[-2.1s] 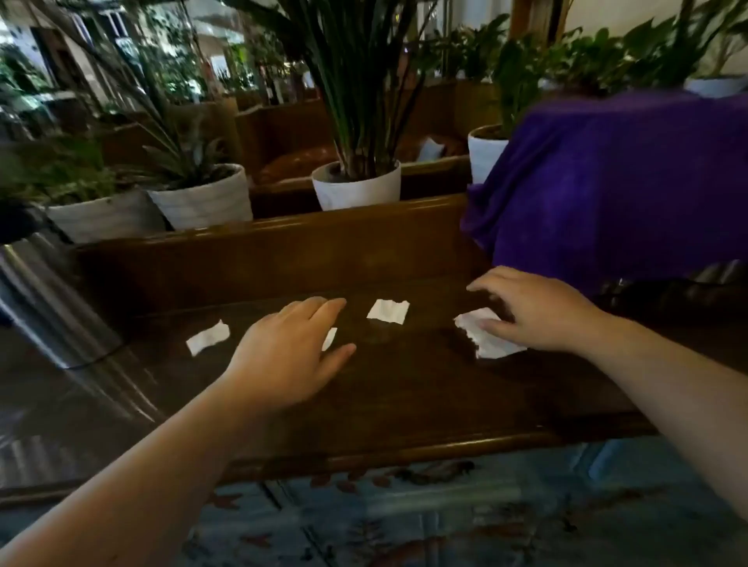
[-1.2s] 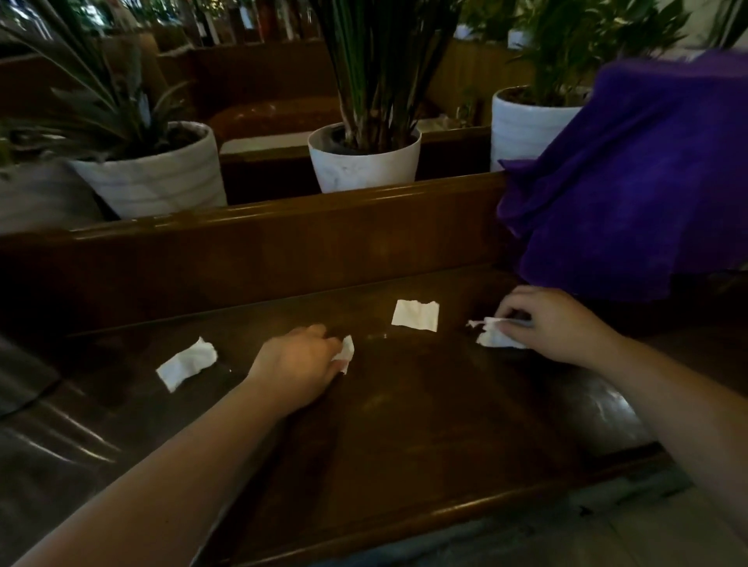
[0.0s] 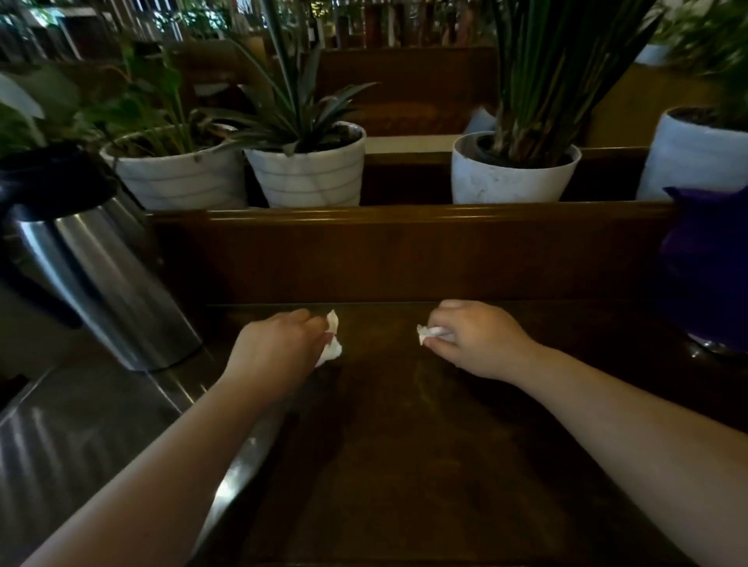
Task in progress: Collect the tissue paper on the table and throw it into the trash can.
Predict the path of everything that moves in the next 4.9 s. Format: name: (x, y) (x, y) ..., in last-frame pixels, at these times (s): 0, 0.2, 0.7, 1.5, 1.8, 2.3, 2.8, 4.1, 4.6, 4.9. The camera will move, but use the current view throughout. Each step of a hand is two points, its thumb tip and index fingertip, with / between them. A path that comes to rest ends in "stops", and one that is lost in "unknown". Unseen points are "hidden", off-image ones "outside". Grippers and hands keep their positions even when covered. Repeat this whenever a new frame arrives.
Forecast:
white tissue piece: (330, 350) (328, 348) (328, 345) (594, 426) outside outside outside hidden hidden hidden
white tissue piece: (434, 334) (393, 335) (380, 345) (676, 467) outside outside outside hidden hidden hidden
left hand: (331, 334)/(326, 328) (319, 343)/(317, 331) (327, 352)/(322, 340) (618, 452)/(602, 438) outside outside outside outside outside unknown
right hand: (421, 335)/(425, 332) (383, 335)/(385, 332) (366, 345)/(371, 339) (665, 471)/(667, 467) outside outside outside outside unknown

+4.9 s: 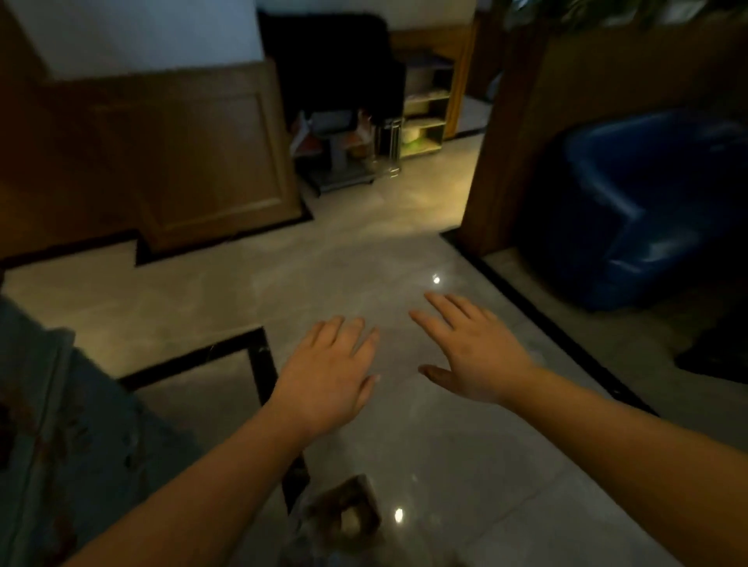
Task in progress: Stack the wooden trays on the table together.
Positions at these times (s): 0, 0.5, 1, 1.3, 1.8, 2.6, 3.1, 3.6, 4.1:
left hand: (372, 381)/(367, 333) (723, 300)/(737, 234) outside outside outside outside outside outside outside
right hand: (418, 366)/(413, 303) outside outside outside outside outside outside outside outside

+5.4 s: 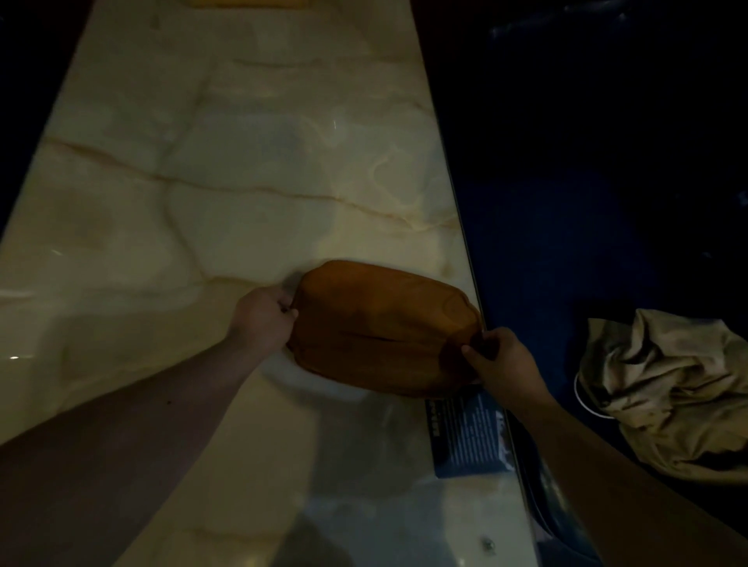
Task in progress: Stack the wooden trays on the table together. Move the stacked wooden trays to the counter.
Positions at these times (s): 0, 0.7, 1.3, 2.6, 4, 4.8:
plain wooden tray: (385, 329) (346, 331) outside hidden hidden hidden
dark-striped wooden tray: hidden (346, 403) outside hidden hidden hidden
left hand: (292, 310)/(291, 310) (240, 312)/(234, 306) outside unknown
right hand: (465, 345)/(478, 336) (434, 329)/(442, 318) (35, 460)/(28, 437) unknown

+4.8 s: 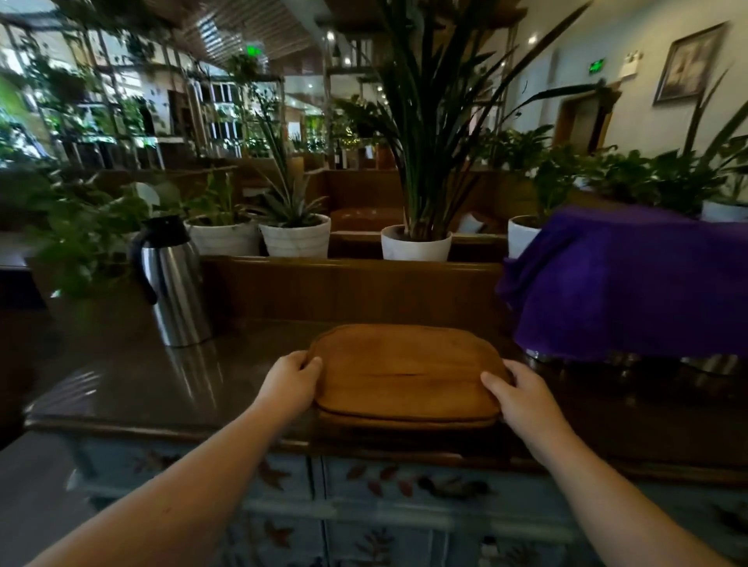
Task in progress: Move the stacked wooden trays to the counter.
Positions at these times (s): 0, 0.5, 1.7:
plain wooden tray: (407, 372) (406, 346) (406, 344)
dark-striped wooden tray: (406, 423) (403, 378) (404, 377)
left hand: (320, 353)/(326, 359) (345, 333)/(345, 339) (354, 339)/(352, 345)
right hand: (479, 367)/(481, 359) (460, 340)/(465, 342) (454, 341)/(464, 346)

